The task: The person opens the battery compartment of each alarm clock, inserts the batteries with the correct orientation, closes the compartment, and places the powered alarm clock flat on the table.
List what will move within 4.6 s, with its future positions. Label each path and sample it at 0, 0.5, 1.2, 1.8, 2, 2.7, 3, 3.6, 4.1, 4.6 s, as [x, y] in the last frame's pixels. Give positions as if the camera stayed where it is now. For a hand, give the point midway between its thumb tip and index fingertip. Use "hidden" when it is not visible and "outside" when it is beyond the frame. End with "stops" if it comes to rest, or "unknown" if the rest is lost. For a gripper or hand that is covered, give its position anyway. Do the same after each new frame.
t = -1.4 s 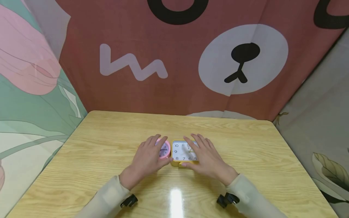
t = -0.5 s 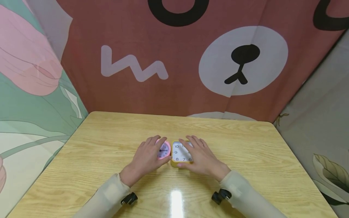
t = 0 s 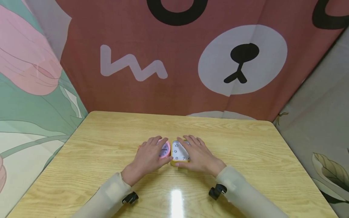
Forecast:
yellow rectangular alarm clock: [187, 153] [187, 153] [187, 153] [188, 153] [188, 153] [190, 153] [191, 152] [192, 149] [192, 148] [193, 147]
right hand: [177, 151] [177, 152] [178, 151] [176, 151] [176, 151] [180, 149] [183, 147] [187, 142] [192, 140] [194, 138]

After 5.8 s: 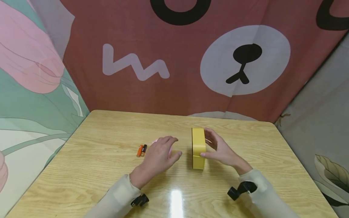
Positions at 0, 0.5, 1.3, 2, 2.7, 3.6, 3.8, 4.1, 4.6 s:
left hand: [181, 147] [183, 148] [189, 148] [192, 149] [193, 151] stops
right hand: [201, 141] [205, 141] [208, 141] [208, 142] [205, 135] [197, 142] stops

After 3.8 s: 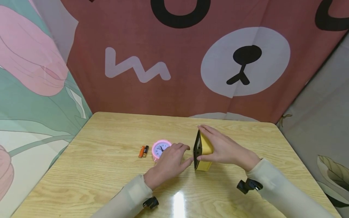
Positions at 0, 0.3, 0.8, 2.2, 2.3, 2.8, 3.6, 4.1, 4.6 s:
left hand: [193, 154] [193, 154] [193, 153] [186, 150] stops
right hand: [199, 142] [200, 143] [200, 143] [204, 143] [205, 143] [205, 144] [209, 145] [211, 146] [212, 148]

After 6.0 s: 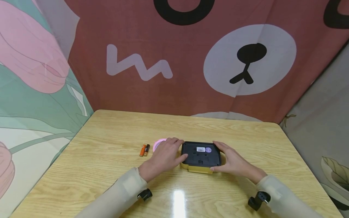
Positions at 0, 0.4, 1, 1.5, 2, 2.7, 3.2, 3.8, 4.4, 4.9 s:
right hand: [213, 155] [213, 156] [213, 156] [212, 157] [212, 156] [211, 152] [211, 151] [211, 151] [212, 150] [211, 144]

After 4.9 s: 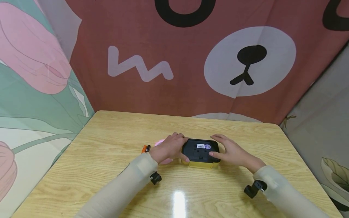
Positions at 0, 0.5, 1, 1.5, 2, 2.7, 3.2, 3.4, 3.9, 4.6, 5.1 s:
right hand: [211, 145] [208, 147] [205, 152] [202, 155] [203, 156] [203, 158] stops

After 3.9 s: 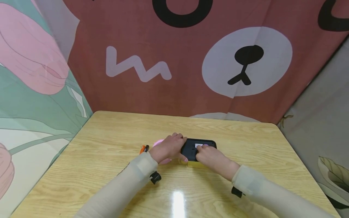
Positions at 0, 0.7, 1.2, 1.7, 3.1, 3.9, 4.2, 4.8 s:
black battery cover: [198, 154] [198, 154] [198, 153] [198, 152] hidden hidden hidden [221, 142]
right hand: [203, 158] [204, 157] [204, 157] [205, 160] [206, 151] [215, 147] [220, 145] [230, 144]

